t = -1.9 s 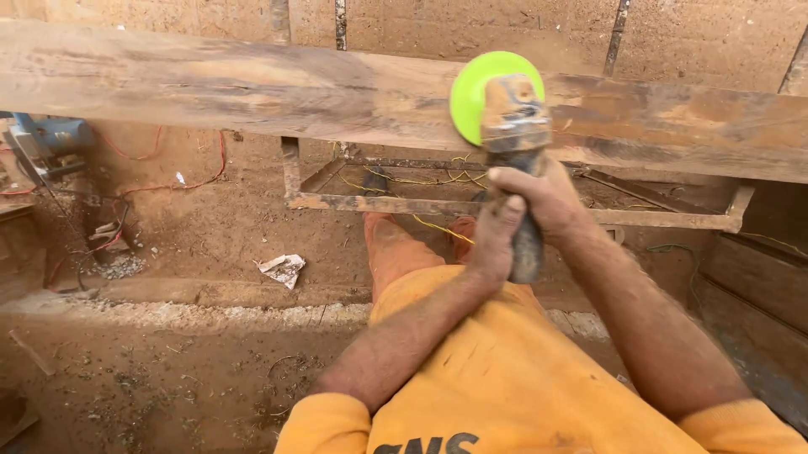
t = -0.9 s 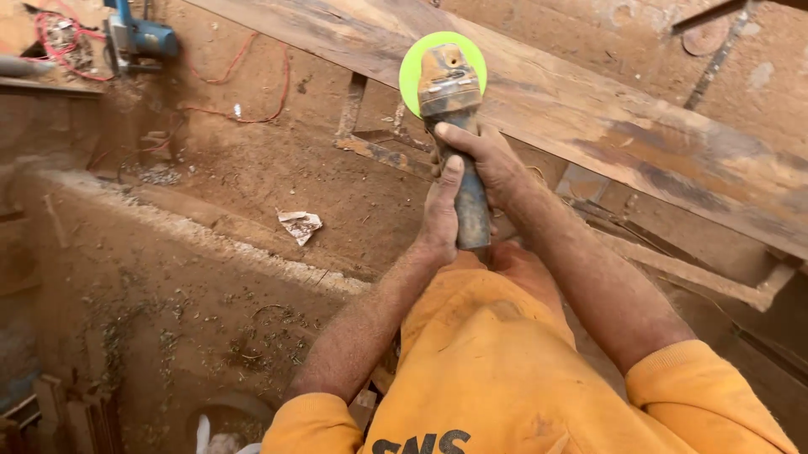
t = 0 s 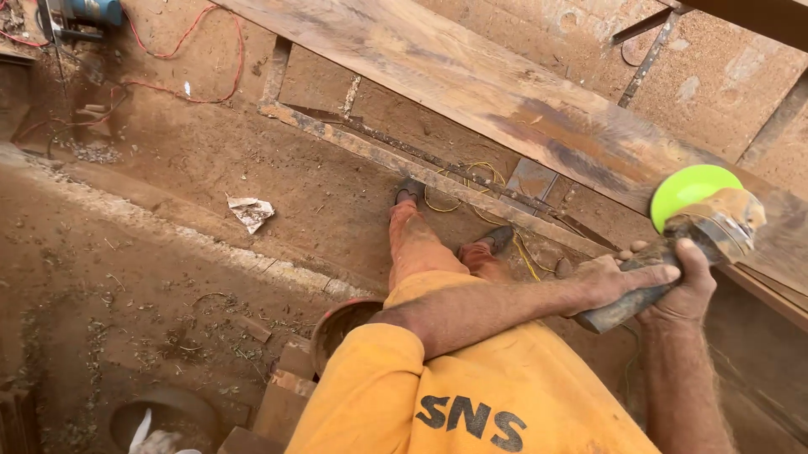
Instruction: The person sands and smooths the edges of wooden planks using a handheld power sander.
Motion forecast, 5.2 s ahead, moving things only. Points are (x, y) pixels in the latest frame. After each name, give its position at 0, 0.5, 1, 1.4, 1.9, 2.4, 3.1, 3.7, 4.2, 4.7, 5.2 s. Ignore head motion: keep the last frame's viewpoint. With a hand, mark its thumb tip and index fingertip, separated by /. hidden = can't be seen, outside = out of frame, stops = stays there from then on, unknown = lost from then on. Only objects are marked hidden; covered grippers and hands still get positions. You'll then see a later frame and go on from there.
angle grinder sander with green disc: (692, 240) (499, 135) (540, 135) (579, 148) (540, 135) (614, 185) (430, 116) (673, 254) (380, 107) (594, 183) (666, 211)
left hand: (660, 271)/(641, 275) (496, 196)/(510, 190) (536, 192)/(547, 194) (557, 209)/(565, 212) (527, 198)/(533, 182) (581, 235)/(580, 228) (430, 178)/(459, 176) (632, 283)/(626, 273) (392, 167)/(429, 171) (568, 241)/(581, 236) (633, 261)/(617, 273)
right hand: (675, 241)/(656, 226) (482, 167)/(478, 156) (529, 162)/(520, 162) (556, 174)/(550, 162) (515, 163)/(507, 153) (585, 197)/(572, 183) (413, 151)/(420, 135) (653, 254)/(639, 239) (370, 140)/(388, 121) (569, 213)/(558, 197) (645, 225)/(628, 211)

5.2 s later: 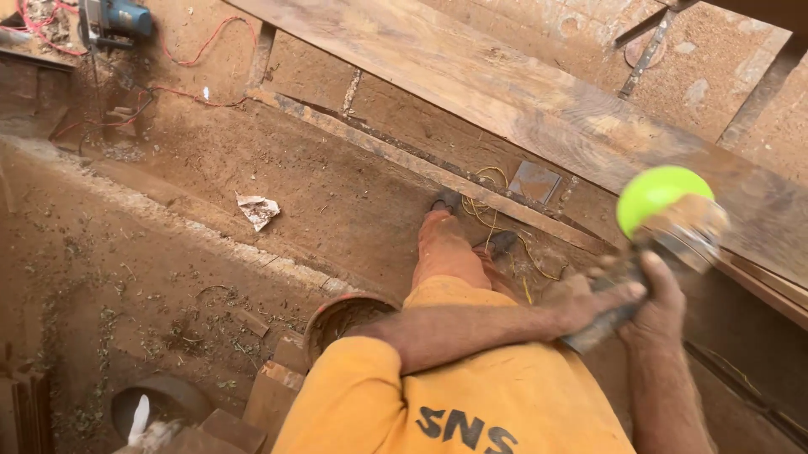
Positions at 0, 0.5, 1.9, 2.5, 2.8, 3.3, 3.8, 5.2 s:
angle grinder sander with green disc: (665, 246) (494, 202) (561, 191) (803, 332) (695, 264) (669, 277) (758, 314) (589, 201)
left hand: (631, 293)/(614, 304) (493, 247)/(525, 247) (565, 243)/(579, 253) (765, 370)/(715, 382) (668, 322)/(652, 341) (645, 335)/(645, 352) (727, 355)/(696, 377) (576, 259)/(590, 274)
right hand: (644, 258)/(628, 244) (497, 228)/(489, 205) (552, 218)/(544, 200) (792, 339)/(759, 321) (678, 290)/(659, 276) (660, 309)/(637, 290) (742, 324)/(718, 315) (568, 232)/(563, 223)

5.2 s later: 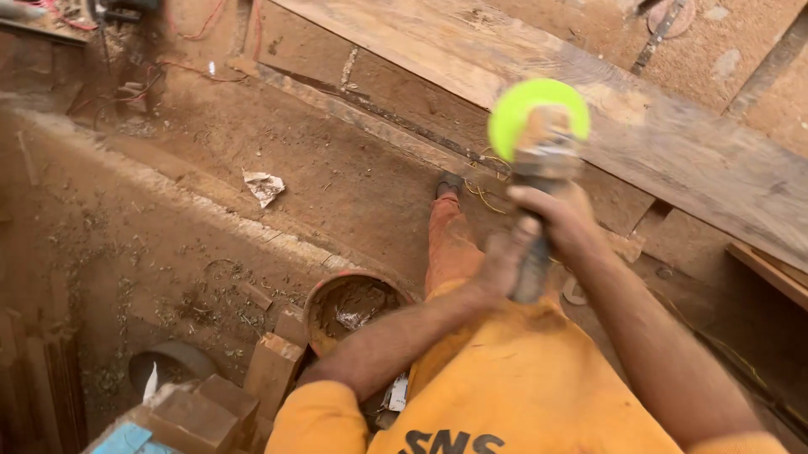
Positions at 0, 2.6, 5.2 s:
left hand: (525, 224)/(546, 242) (637, 267)/(707, 208) (617, 204)/(689, 205)

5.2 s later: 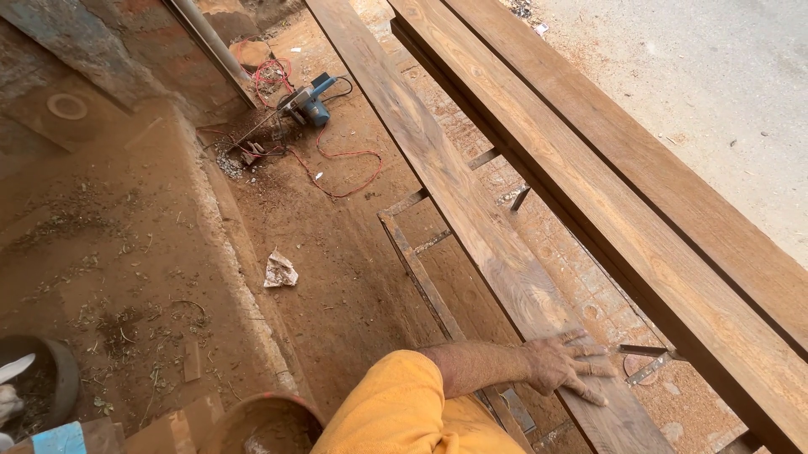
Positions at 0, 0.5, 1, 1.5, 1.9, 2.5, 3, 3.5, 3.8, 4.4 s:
long wooden plank with dark grain: (499, 259) (499, 259) (499, 259) (482, 271) (485, 270) (493, 272) stops
left hand: (555, 383)/(603, 407) outside outside (557, 302)/(540, 276) (554, 281)/(535, 269) stops

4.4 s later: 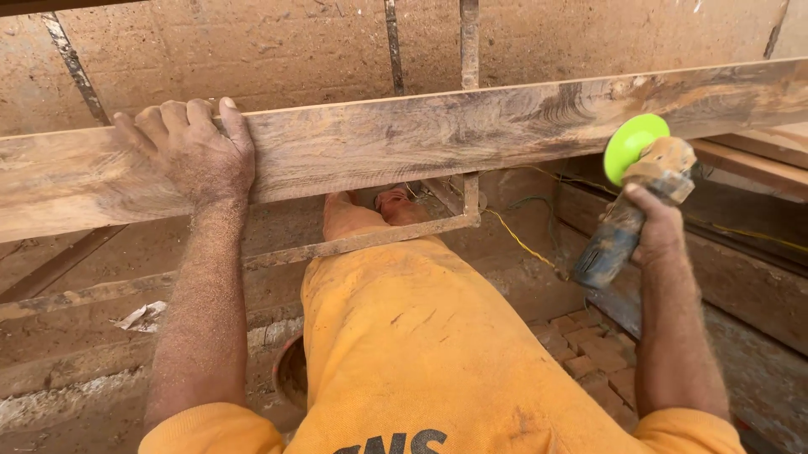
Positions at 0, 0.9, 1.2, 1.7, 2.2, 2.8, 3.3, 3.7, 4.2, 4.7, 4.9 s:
angle grinder sander with green disc: (641, 192) (536, 218) (677, 197) (605, 180) (713, 148) (710, 160) (712, 140) (707, 133) (702, 144) stops
long wooden plank with dark grain: (196, 164) (194, 170) (198, 173) (181, 173) (181, 163) (190, 162) (198, 164) (208, 169) (202, 159) stops
left hand: (220, 115)/(207, 123) (212, 115)/(209, 135) (218, 123)/(211, 132) (203, 120)/(204, 139) (203, 127)/(203, 139) (214, 124)/(210, 133) (223, 127)/(219, 135) stops
right hand: (618, 197)/(621, 193) (526, 239)/(539, 221) (657, 194)/(656, 189) (587, 205)/(597, 185) (687, 173)/(690, 155) (700, 167)/(706, 154) (681, 156)/(687, 143) (675, 140)/(679, 132) (688, 147)/(688, 145) (682, 148)/(684, 140) (691, 138)/(689, 137)

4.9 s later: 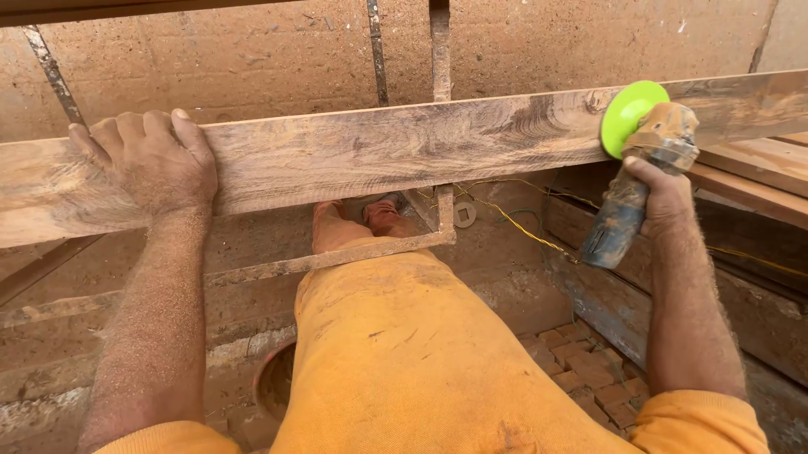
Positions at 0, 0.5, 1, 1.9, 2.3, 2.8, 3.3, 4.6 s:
angle grinder sander with green disc: (646, 164) (603, 163) (591, 171) (642, 191) (636, 205) (585, 225) (464, 222) (523, 277)
long wooden plank with dark grain: (151, 177) (154, 172) (155, 173) (154, 169) (149, 196) (122, 197) (130, 202) (341, 194)
left hand: (171, 134)/(170, 144) (172, 129)/(171, 141) (173, 126)/(173, 140) (171, 123)/(170, 136) (167, 152)/(160, 158) (141, 139)/(141, 155) (156, 152)/(146, 162) (357, 192)/(329, 138)
right hand: (635, 157)/(636, 156) (592, 173)/(604, 160) (579, 183)/(590, 169) (630, 193)/(635, 186) (616, 208)/(620, 205) (565, 235)/(571, 223) (455, 254)/(474, 229) (523, 281)/(505, 272)

